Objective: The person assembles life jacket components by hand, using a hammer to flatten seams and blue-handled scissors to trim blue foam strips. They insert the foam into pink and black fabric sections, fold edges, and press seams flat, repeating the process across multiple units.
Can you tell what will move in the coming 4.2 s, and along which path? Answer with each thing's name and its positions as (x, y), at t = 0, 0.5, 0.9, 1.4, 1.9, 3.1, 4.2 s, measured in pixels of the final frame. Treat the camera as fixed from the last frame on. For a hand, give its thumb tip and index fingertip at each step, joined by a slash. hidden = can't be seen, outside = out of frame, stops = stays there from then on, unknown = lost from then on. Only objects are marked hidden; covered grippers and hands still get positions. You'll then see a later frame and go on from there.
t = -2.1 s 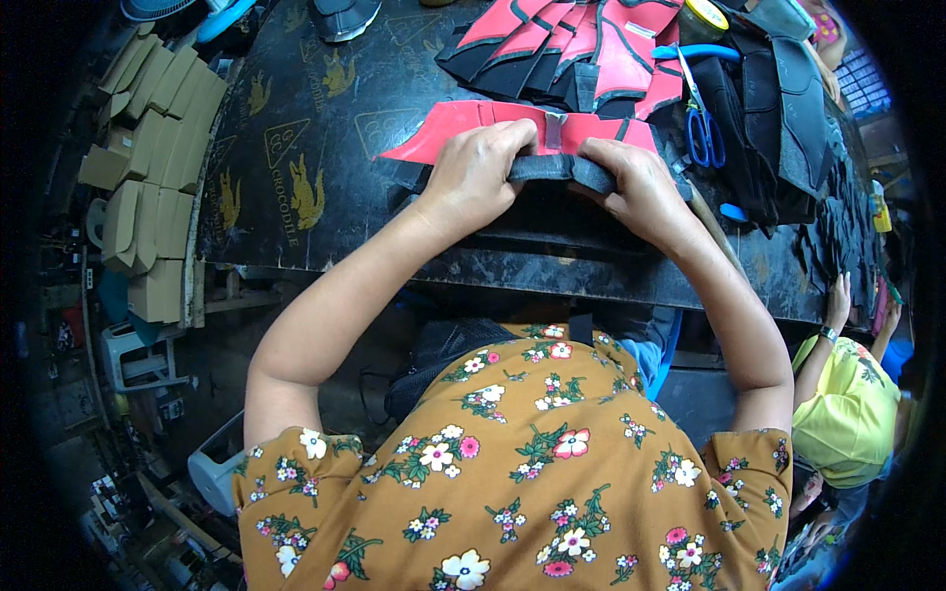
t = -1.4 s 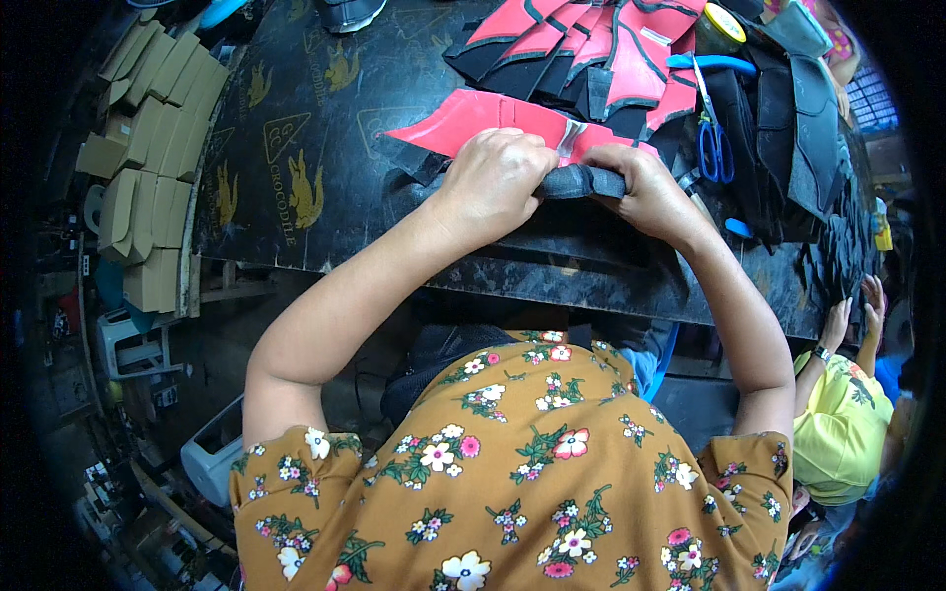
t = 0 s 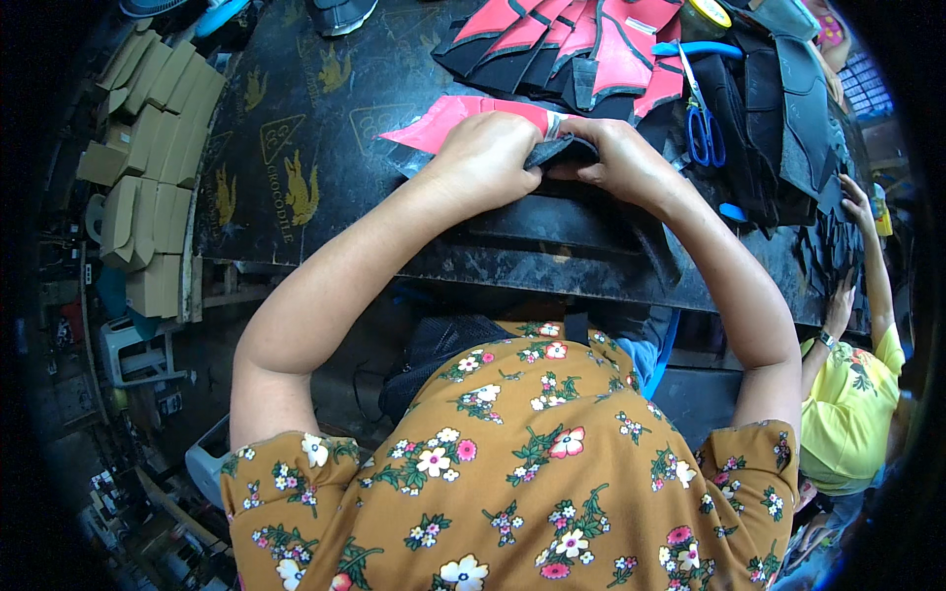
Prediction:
pink and black fabric section: (544, 139) (551, 136) (543, 136) (548, 154) (546, 174) (550, 144) (551, 137)
left hand: (529, 174)/(523, 152) (529, 166)/(540, 125) (514, 185)/(516, 142) (526, 199)/(535, 167) (504, 206)/(531, 190) (517, 170)/(524, 147) (527, 162)/(531, 126)
right hand: (554, 175)/(545, 132) (554, 179)/(558, 139) (552, 179)/(545, 134) (575, 186)/(561, 157) (587, 220)/(565, 192) (568, 178)/(561, 148) (553, 170)/(554, 127)

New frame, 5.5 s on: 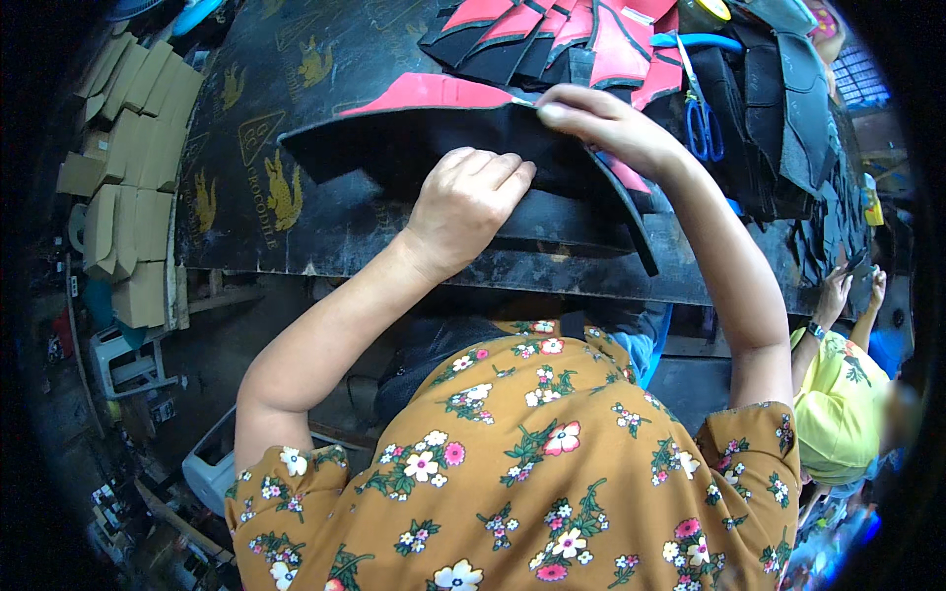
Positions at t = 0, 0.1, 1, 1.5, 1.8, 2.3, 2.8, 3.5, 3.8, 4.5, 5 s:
pink and black fabric section: (503, 133) (502, 130) (507, 129) (500, 127) (501, 127) (499, 130) (494, 127) (492, 127) (490, 125) (466, 140) (465, 139)
right hand: (550, 123)/(538, 120) (648, 96)/(609, 91) (638, 161)/(647, 84) (589, 209)/(578, 185) (575, 189)/(563, 161) (580, 177)/(564, 156) (577, 181)/(568, 166) (562, 169)/(565, 131) (558, 168)/(559, 127) (532, 172)/(530, 133) (552, 178)/(554, 153)

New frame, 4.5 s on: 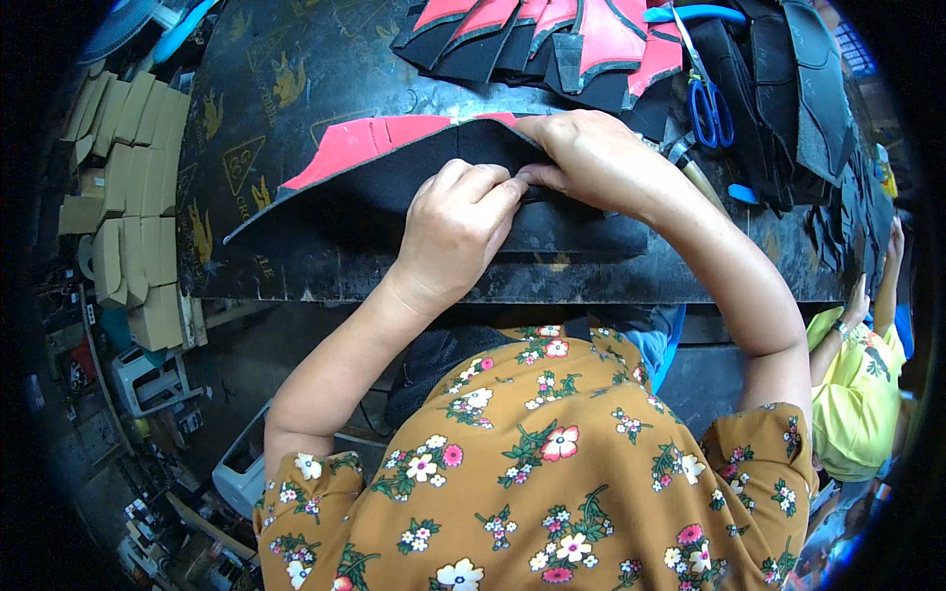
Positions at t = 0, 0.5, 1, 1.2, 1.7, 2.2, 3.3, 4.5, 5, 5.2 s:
pink and black fabric section: (451, 148) (450, 146) (452, 144) (453, 142) (454, 143) (452, 145) (445, 153) (458, 159) (596, 141) (588, 138)
left hand: (510, 207)/(520, 187) (511, 204)/(525, 180) (512, 205)/(527, 185) (532, 200)/(545, 181) (532, 202)/(543, 186) (546, 199)/(560, 183) (544, 200)/(566, 182) (503, 221)/(524, 180) (528, 163)/(494, 105) (439, 194)/(416, 147)
right hand: (527, 174)/(521, 131) (548, 179)/(547, 151) (542, 175)/(544, 136) (551, 175)/(545, 132) (570, 185)/(564, 151) (567, 177)/(568, 135) (576, 178)/(567, 129) (568, 252)/(569, 168) (605, 205)/(603, 172) (592, 197)/(589, 170)

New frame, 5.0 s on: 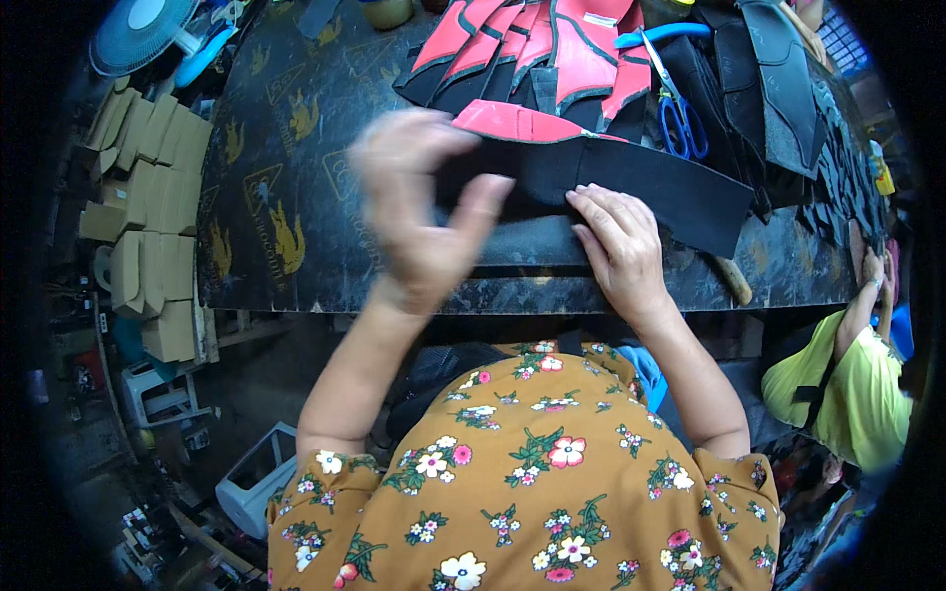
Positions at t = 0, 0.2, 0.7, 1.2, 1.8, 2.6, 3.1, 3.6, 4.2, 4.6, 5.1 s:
pink and black fabric section: (569, 165) (560, 163) (564, 157) (566, 163) (551, 157) (548, 152) (544, 146) stops
left hand: (499, 188)/(464, 139) (427, 220)/(406, 178) (415, 159)/(386, 110) (524, 218)/(531, 210) (508, 194)/(515, 166) (512, 197)/(510, 170) (508, 180)/(502, 149) (507, 175)/(512, 138) (495, 170)/(493, 141) (497, 185)/(500, 173) (493, 187)/(494, 145)
right hand: (581, 225)/(576, 194) (570, 219)/(565, 194) (561, 207)/(560, 189) (564, 207)/(562, 198) (555, 200)/(556, 194) (560, 197)/(554, 187) (554, 194)/(549, 182) (553, 198)/(534, 178) (536, 202)/(528, 190) stops

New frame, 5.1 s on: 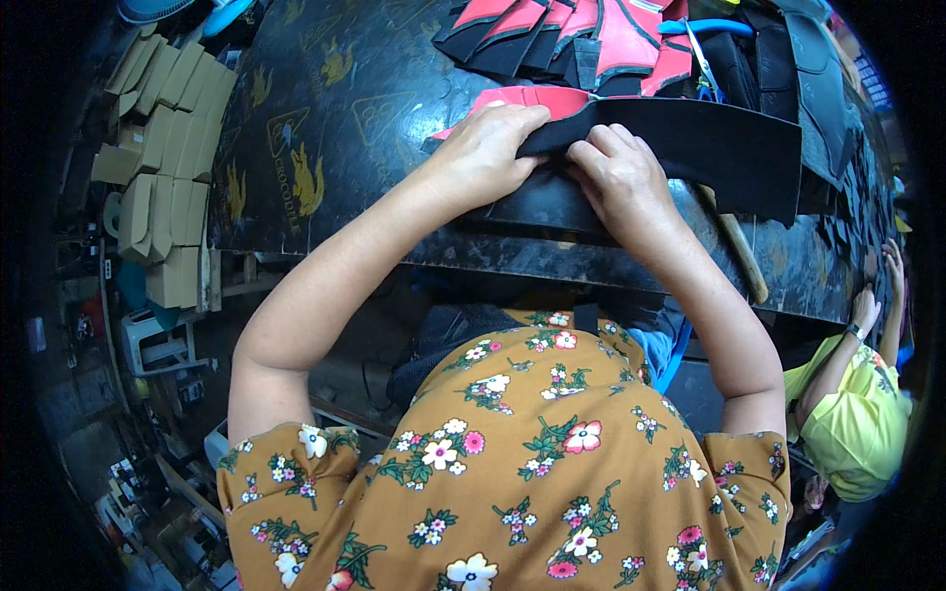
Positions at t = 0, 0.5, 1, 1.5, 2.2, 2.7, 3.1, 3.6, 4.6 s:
pink and black fabric section: (594, 118) (596, 116) (598, 117) (617, 133) (619, 133) (620, 136) (616, 131) (618, 136) (622, 151)
left hand: (537, 157)/(543, 114) (538, 143)/(544, 101) (439, 146)/(441, 104) (541, 171)/(543, 142) (540, 171)/(546, 140) (542, 149)/(543, 114) (532, 154)/(530, 118) (519, 158)/(525, 123) (494, 145)/(477, 135)
right hand: (580, 172)/(574, 158) (571, 173)/(558, 147) (567, 174)/(555, 157) (585, 186)/(577, 173) (580, 181)/(576, 169) (580, 183)/(569, 163) (567, 176)/(551, 156) (567, 180)/(552, 160) (558, 189)/(531, 161)

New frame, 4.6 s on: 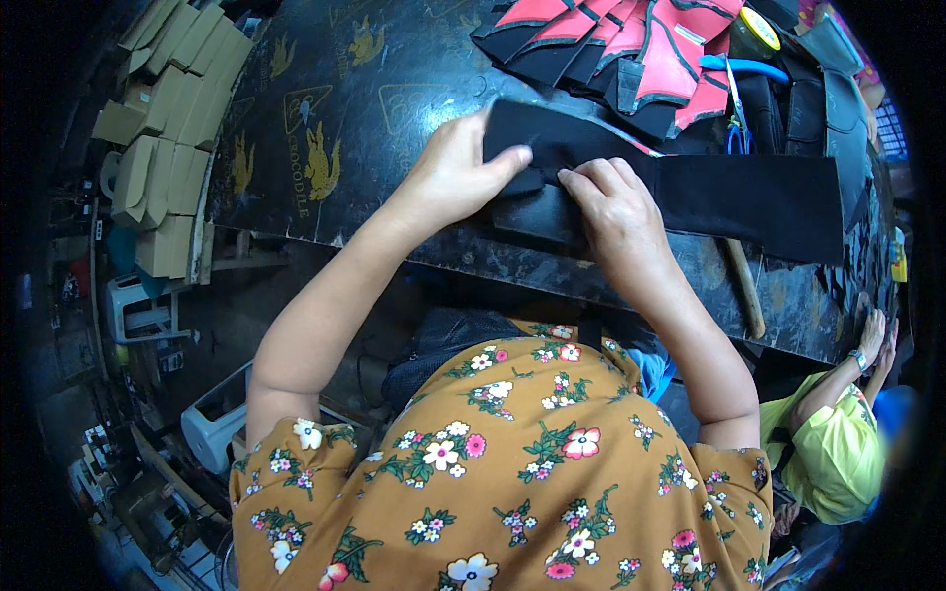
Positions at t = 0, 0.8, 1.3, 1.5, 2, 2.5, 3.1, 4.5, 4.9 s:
pink and black fabric section: (656, 180) (658, 184) (652, 171) (657, 168) (659, 172) (649, 154) (612, 163) (629, 127) (617, 129)
wooden-handled hammer: (738, 263) (738, 263) (738, 263) (738, 263) (738, 263) (738, 263) (769, 232) (680, 249) (704, 231)
left hand: (536, 156)/(516, 142) (524, 126)/(510, 110) (505, 79)/(489, 56) (612, 212)/(616, 187) (648, 180)/(631, 147) (628, 148)/(636, 130) (584, 141)/(592, 133) (595, 105)/(600, 96) (585, 123)/(591, 115)
right hand: (589, 208)/(568, 176) (577, 217)/(562, 171) (496, 246)/(502, 167) (517, 261)/(523, 189) (548, 276)/(538, 218) (593, 268)/(607, 201) (739, 254)/(751, 231) (672, 280)/(685, 259) (688, 270)/(698, 241)

